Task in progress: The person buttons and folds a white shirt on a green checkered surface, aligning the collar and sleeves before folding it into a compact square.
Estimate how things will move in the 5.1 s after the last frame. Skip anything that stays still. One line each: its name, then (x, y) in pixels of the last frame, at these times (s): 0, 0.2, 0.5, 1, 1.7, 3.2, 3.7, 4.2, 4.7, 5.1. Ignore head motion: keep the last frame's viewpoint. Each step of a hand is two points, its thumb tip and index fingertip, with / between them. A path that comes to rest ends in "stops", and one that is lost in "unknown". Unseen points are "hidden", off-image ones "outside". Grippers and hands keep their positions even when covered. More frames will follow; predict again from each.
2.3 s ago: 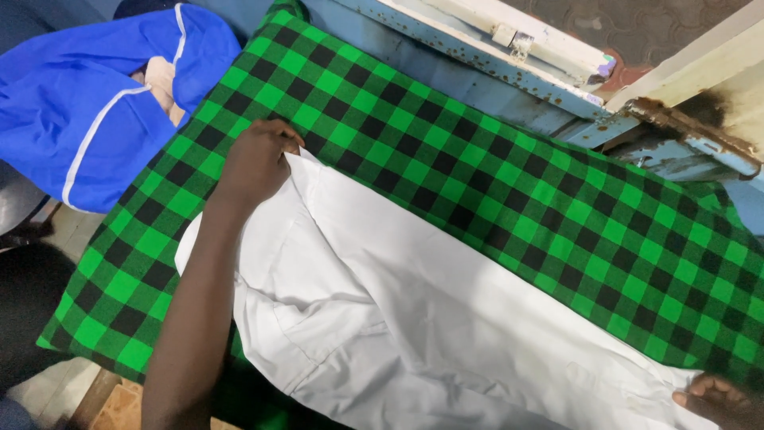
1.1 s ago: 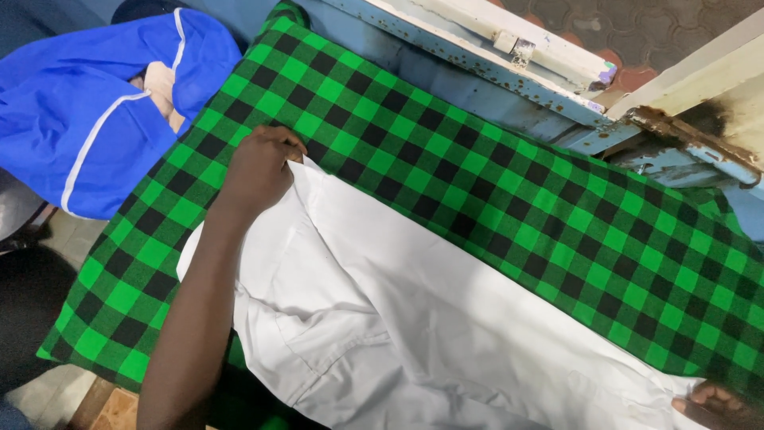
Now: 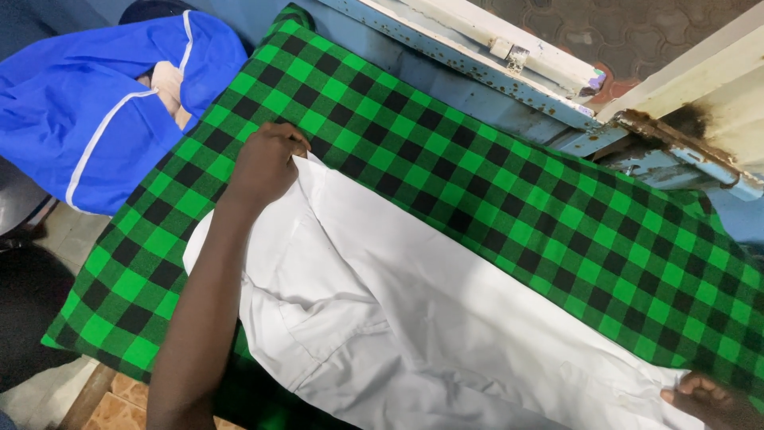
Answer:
white shirt: (436, 334) (432, 337) (436, 339) (439, 334) (456, 358) (458, 356) (468, 355) (472, 362) (490, 386) (474, 382)
left hand: (278, 161)/(312, 157) (279, 161)/(311, 158) (279, 162)/(310, 158) (294, 151)/(304, 148) (314, 160)/(299, 156) (287, 153)/(304, 150) (314, 148)/(320, 154) (361, 199)/(361, 181) (264, 333)/(280, 299) (235, 333)/(268, 324)
right hand: (667, 397)/(684, 397) (663, 396)/(681, 396) (665, 397)/(681, 399) (668, 392)/(680, 391) (678, 406)/(689, 402) (676, 418)/(683, 391) (673, 428)/(703, 401) (678, 406)/(732, 400) outside (357, 364)/(348, 335)

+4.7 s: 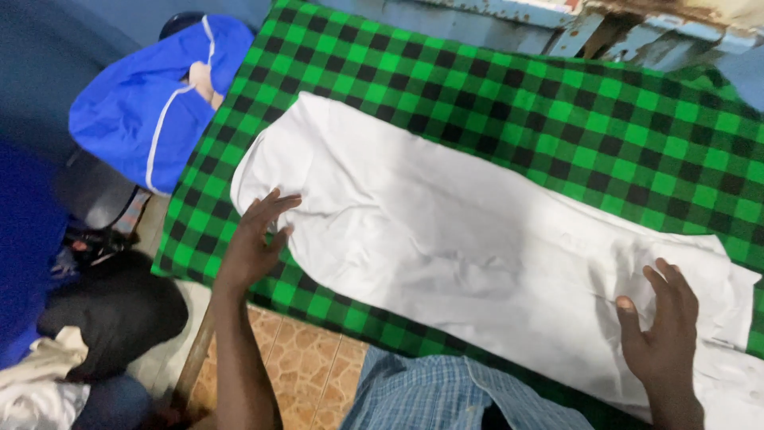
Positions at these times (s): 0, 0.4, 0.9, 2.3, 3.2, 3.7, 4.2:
white shirt: (477, 245) (468, 249) (430, 250) (403, 213) (427, 227) (434, 219) (424, 221)
left hand: (295, 230)/(302, 201) (277, 236)/(299, 226) (233, 276)/(247, 251) (204, 235)/(244, 195) (368, 214)/(370, 189) (323, 210)/(329, 180) (262, 218)/(271, 189)
right hand: (624, 298)/(648, 267) (369, 244)/(358, 222) (251, 256)/(259, 248) (572, 335)/(591, 305) (605, 338)/(616, 322) (633, 331)/(645, 329) (636, 425)/(649, 405)

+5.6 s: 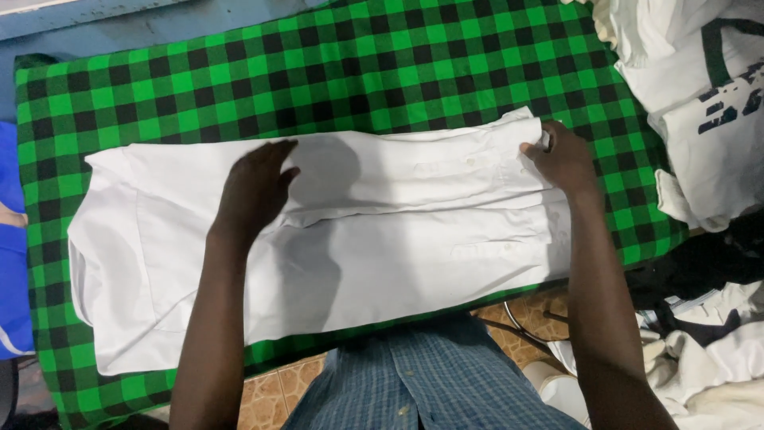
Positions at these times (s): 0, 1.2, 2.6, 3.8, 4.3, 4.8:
white shirt: (328, 233) (346, 227) (277, 242) (284, 234) (375, 225) (328, 235)
left hand: (298, 169)/(296, 144) (322, 132)/(305, 117) (379, 282)/(361, 257) (401, 186)/(389, 154) (494, 227)/(473, 189) (355, 239)/(338, 210)
right hand: (526, 149)/(540, 128) (569, 120)/(590, 135) (389, 133)/(397, 118) (465, 188)/(464, 192) (537, 228)/(537, 230) (403, 254)/(406, 205)

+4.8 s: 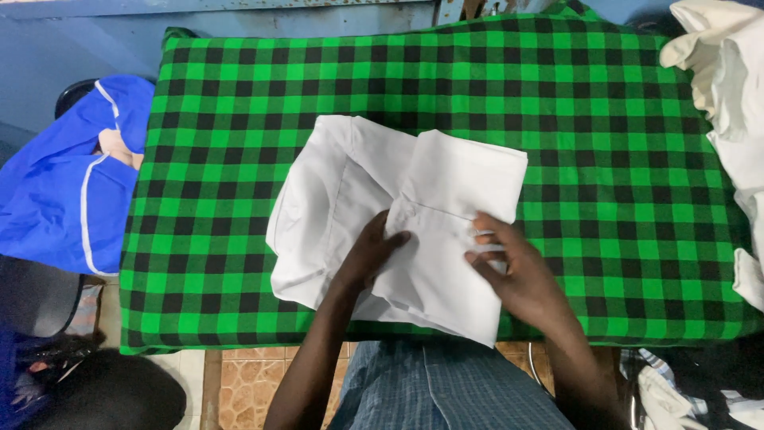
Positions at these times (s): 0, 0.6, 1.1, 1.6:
white shirt: (400, 229) (392, 223) (451, 244) (369, 220)
left hand: (425, 238)/(411, 211) (436, 244)/(412, 205) (480, 290)/(469, 235) (397, 319)/(407, 307)
right hand: (468, 263)/(479, 218) (479, 244)/(481, 238) (565, 297)/(545, 242) (316, 245)/(306, 220)

